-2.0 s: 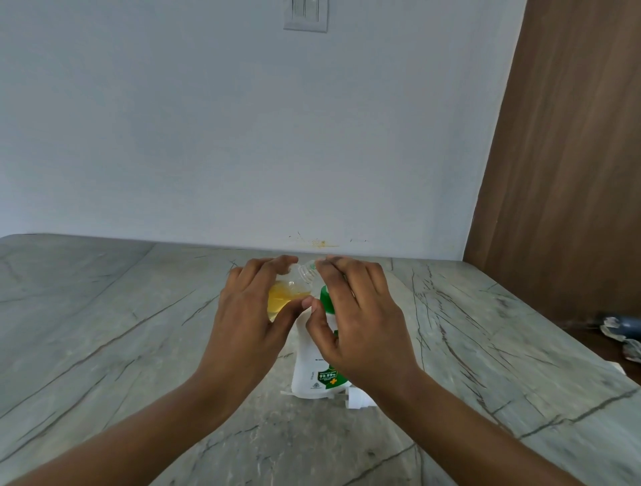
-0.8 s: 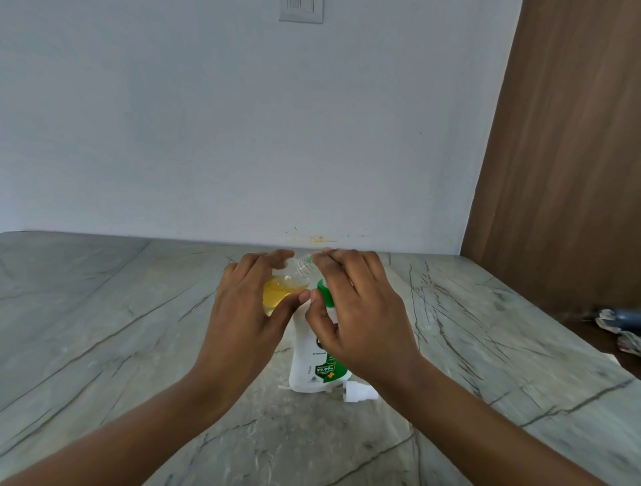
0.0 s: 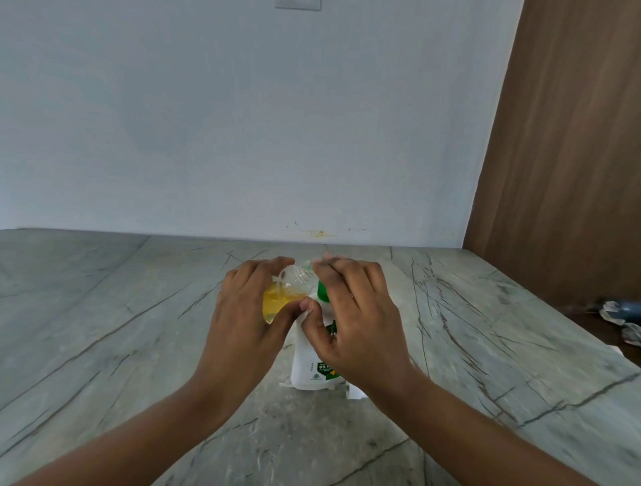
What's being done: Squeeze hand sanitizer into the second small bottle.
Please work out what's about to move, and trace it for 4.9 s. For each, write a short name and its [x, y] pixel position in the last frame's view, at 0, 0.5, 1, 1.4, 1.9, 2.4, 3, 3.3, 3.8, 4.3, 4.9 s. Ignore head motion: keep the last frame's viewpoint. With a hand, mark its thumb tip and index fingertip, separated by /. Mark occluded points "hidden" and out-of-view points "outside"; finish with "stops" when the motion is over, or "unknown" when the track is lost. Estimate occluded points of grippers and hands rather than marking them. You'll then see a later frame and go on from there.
left hand: [310, 298]/[297, 259] [313, 289]/[297, 249] [314, 287]/[297, 250] [313, 294]/[297, 256] [311, 293]/[297, 257] [312, 284]/[296, 248] [311, 295]/[297, 254] [309, 298]/[297, 258] [312, 284]/[295, 249] [311, 289]/[296, 251] [310, 295]/[297, 256]

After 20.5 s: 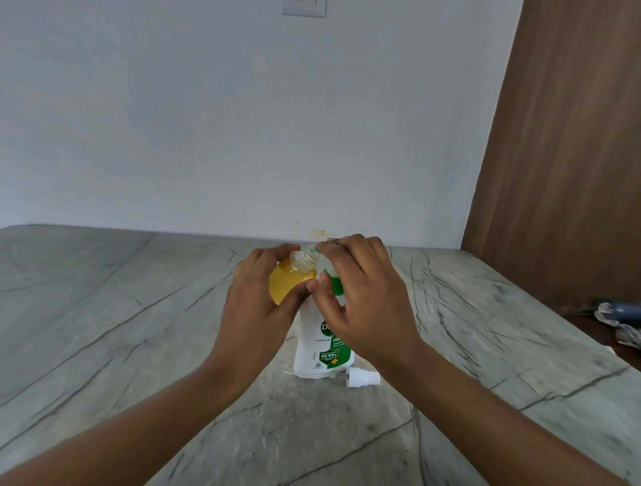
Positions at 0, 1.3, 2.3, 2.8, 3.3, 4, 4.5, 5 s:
right hand: [322, 270]/[323, 244] [321, 272]/[322, 247] [316, 282]/[321, 258] [320, 273]/[322, 248] [317, 266]/[321, 248] [313, 278]/[321, 256] [317, 273]/[322, 248] [317, 276]/[323, 251]

